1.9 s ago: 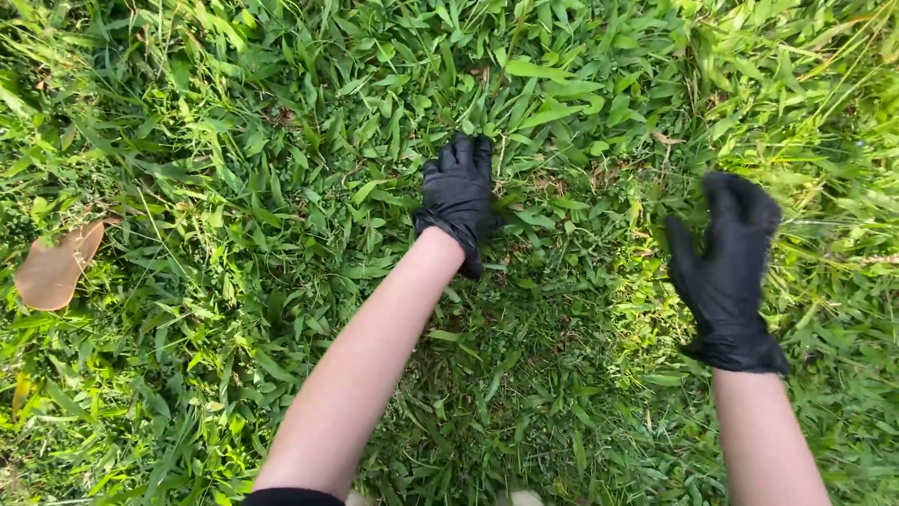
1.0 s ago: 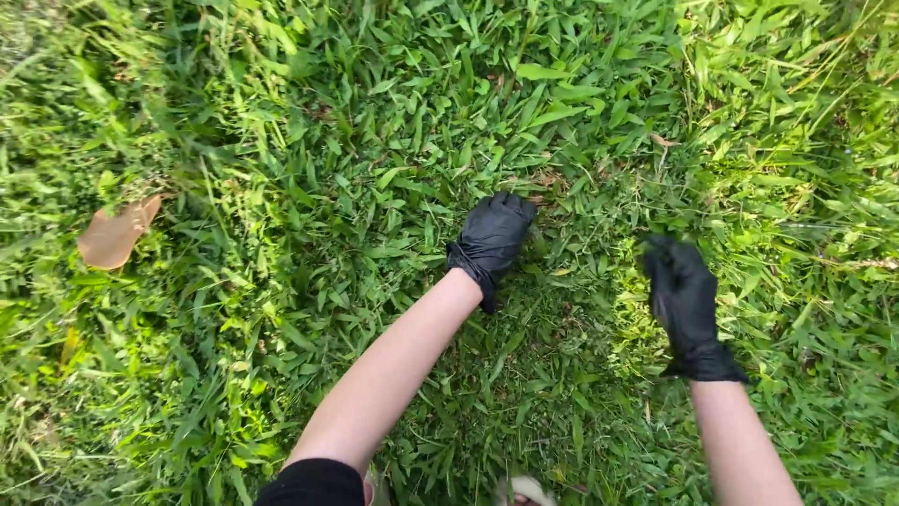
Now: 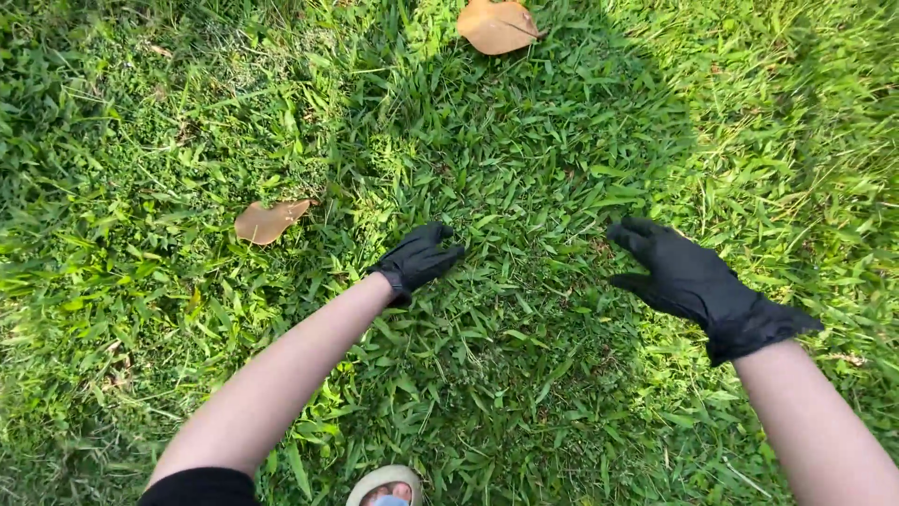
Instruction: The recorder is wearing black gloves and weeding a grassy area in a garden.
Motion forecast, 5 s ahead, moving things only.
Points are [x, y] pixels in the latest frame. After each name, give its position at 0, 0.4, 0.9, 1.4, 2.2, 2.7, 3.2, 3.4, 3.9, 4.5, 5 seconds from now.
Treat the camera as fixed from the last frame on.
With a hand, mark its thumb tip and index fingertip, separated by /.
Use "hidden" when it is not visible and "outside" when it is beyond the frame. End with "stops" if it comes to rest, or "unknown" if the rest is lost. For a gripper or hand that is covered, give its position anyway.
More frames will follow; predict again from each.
left hand: [460, 256]/[449, 237] [443, 194]/[443, 190] [420, 214]/[421, 208] [471, 272]/[454, 277] [401, 153]/[409, 135] [389, 173]/[384, 174] [406, 164]/[395, 160] [398, 179]/[389, 176] [433, 279]/[434, 258] [409, 230]/[403, 228] [411, 242]/[404, 239]
right hand: [610, 282]/[608, 233] [471, 225]/[470, 202] [473, 249]/[473, 239] [488, 201]/[505, 173] [504, 222]/[505, 220] [504, 229]/[509, 223] [501, 224]/[505, 218] stops

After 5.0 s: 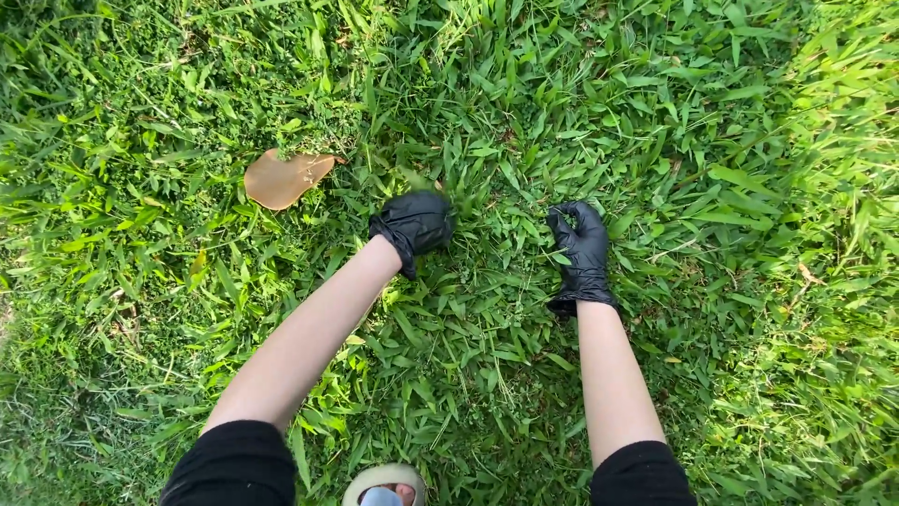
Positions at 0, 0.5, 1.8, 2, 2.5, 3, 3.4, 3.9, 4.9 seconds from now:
small tuft of green grass: hidden hidden [453, 280] [458, 312] [433, 242] hidden hidden hidden hidden
small green weed sprig: hidden hidden hidden hidden hidden [591, 298] [475, 288] [425, 321] [559, 316]
left hand: [447, 222]/[438, 217] [381, 253]/[373, 250] [437, 283]/[430, 274] [445, 346]/[443, 328] [434, 258]/[425, 248] [335, 253]/[323, 244] [383, 298]/[376, 298] [394, 263]/[393, 274] [360, 279]/[341, 269]
right hand: [550, 213]/[558, 207] [546, 170]/[561, 169] [489, 273]/[489, 258] [497, 291]/[494, 283] [505, 276]/[520, 247] [580, 292]/[574, 286] [473, 298]/[470, 281] [422, 328]/[422, 311] [555, 327]/[561, 319]

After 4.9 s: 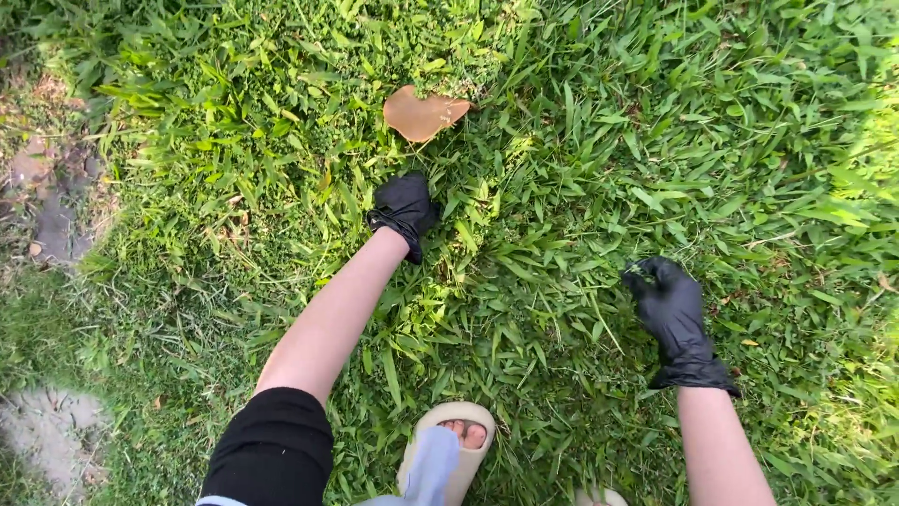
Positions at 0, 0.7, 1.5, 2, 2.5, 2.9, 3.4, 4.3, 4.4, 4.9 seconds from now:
small green weed sprig: [634, 267] [545, 220] [527, 176] hidden hidden hidden hidden hidden hidden hidden
leafy green weed stem: hidden [480, 131] [464, 197] [473, 179] hidden hidden hidden hidden hidden hidden
bunch of green and yellow grass blades: hidden hidden hidden hidden [540, 228] [718, 229] hidden hidden hidden hidden
left hand: [438, 204]/[421, 191] [478, 146]/[471, 139] [470, 218]/[462, 215] [469, 199]/[451, 199] [484, 177]/[445, 181] [467, 198]/[456, 194] [494, 280]/[488, 274] [435, 198]/[416, 192] [446, 200]/[427, 205] [451, 175]/[448, 159]
right hand: [627, 277]/[634, 270] [540, 226]/[542, 212] [523, 187]/[529, 162] [501, 202]/[493, 180] [548, 255]/[532, 230] [730, 228]/[735, 226] [569, 262]/[573, 238] [570, 267]/[582, 242] [572, 266]/[583, 243] [481, 250]/[479, 235]

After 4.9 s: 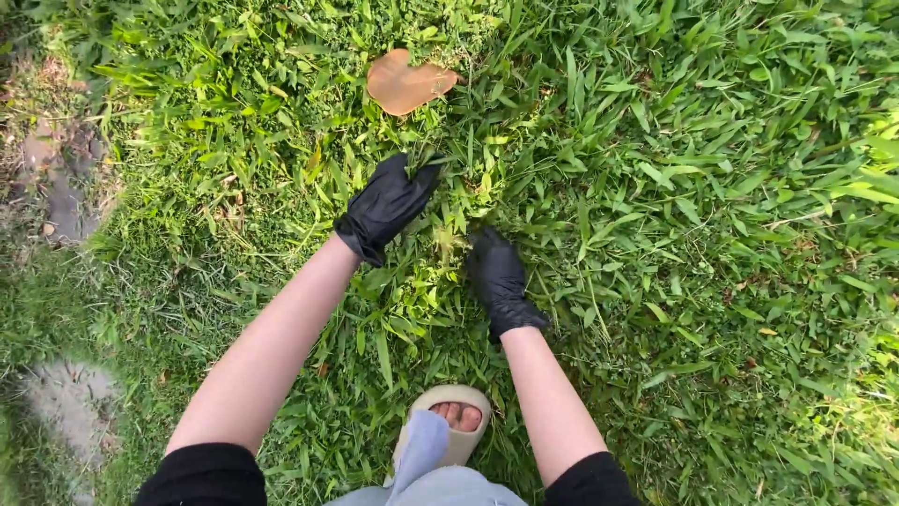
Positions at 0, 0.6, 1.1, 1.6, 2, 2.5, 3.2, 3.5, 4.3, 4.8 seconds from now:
small-leaved weed clump: hidden hidden hidden hidden [699, 262] [792, 352] hidden hidden hidden hidden
left hand: [430, 180]/[427, 162] [621, 138]/[576, 0] [494, 264]/[449, 245] [471, 230]/[460, 226] [515, 277]/[507, 274] [594, 241]/[582, 229] [568, 280]/[560, 267] [575, 267]/[568, 258] [552, 284]/[546, 277] [602, 239]/[603, 209]
right hand: [471, 252]/[468, 236] [669, 262]/[718, 231] [555, 255]/[560, 228] [786, 330]/[780, 311] [675, 266]/[691, 251] [770, 335]/[786, 331] [701, 312]/[709, 317] [692, 356]/[686, 369] [700, 255]/[706, 232] [769, 300]/[825, 280]

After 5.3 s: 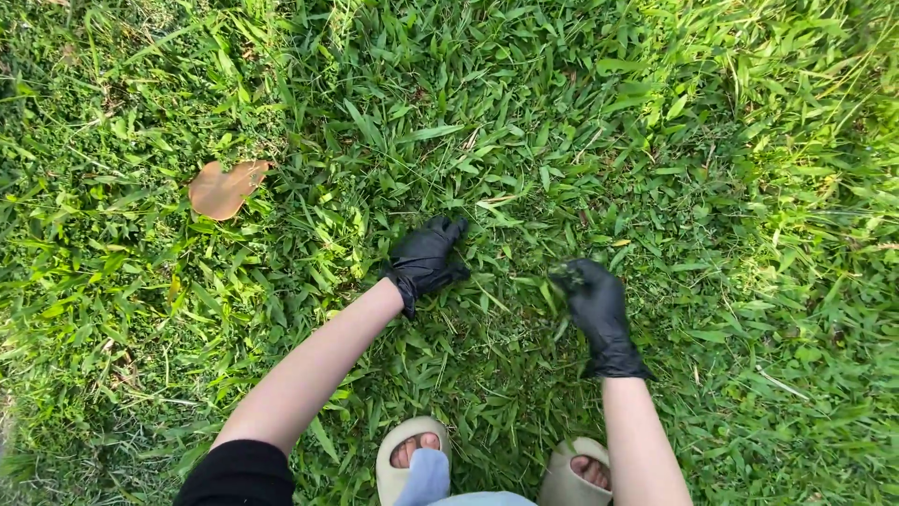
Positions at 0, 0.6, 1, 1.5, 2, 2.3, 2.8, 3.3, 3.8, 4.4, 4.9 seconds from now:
tuft of green grass blades: hidden hidden hidden hidden hidden [398, 275] [328, 269] [292, 292] hidden hidden hidden
left hand: [464, 274]/[462, 216] [449, 263]/[459, 248] [442, 277]/[448, 264] [471, 269]/[449, 255] [458, 261]/[447, 257] [422, 272]/[426, 270] [342, 281]/[353, 272] [314, 303]/[312, 306] [271, 325]/[271, 322] [388, 344]/[370, 340] [407, 362]/[404, 353]
right hand: [558, 276]/[559, 265] [505, 323]/[502, 305] [521, 288]/[526, 286] [444, 356]/[431, 333] [445, 337]/[435, 322] [422, 345]/[427, 326] [453, 344]/[452, 334] [357, 359]/[344, 323] [412, 274]/[415, 268] [416, 361]/[416, 348] [438, 329]/[435, 327]

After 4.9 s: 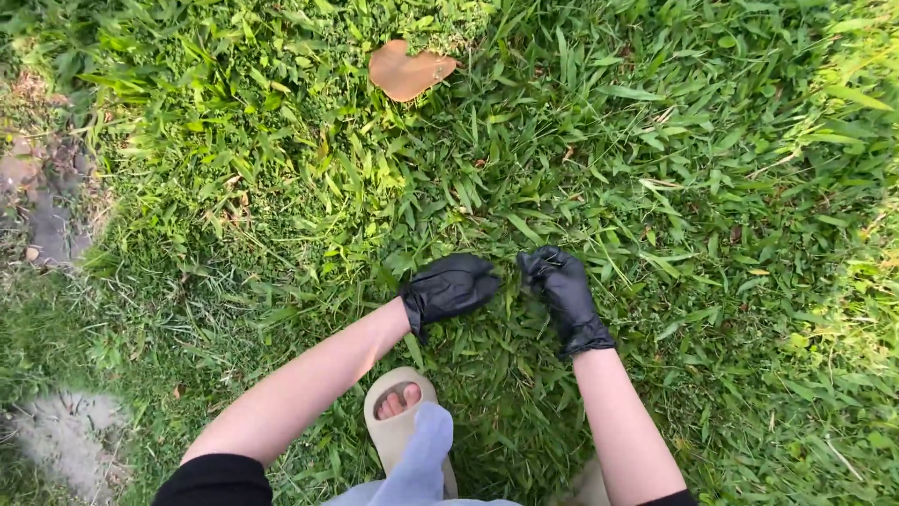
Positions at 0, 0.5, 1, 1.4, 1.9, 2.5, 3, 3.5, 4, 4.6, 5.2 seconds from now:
left hand: [492, 283]/[487, 275] [466, 236]/[440, 234] [447, 270]/[436, 265] [450, 272]/[433, 266] [434, 314]/[426, 312] [457, 221]/[431, 216] [427, 233]/[402, 237] [419, 229]/[400, 224] [421, 195]/[396, 188] [410, 202]/[400, 205] [414, 227]/[418, 220]
right hand: [525, 266]/[522, 262] [660, 175]/[665, 161] [500, 258]/[496, 247] [594, 219]/[598, 197] [507, 258]/[505, 253] [485, 311]/[486, 282] [620, 225]/[622, 218] [477, 320]/[471, 311] [615, 213]/[602, 185] [498, 259]/[491, 241] [640, 181]/[638, 158]

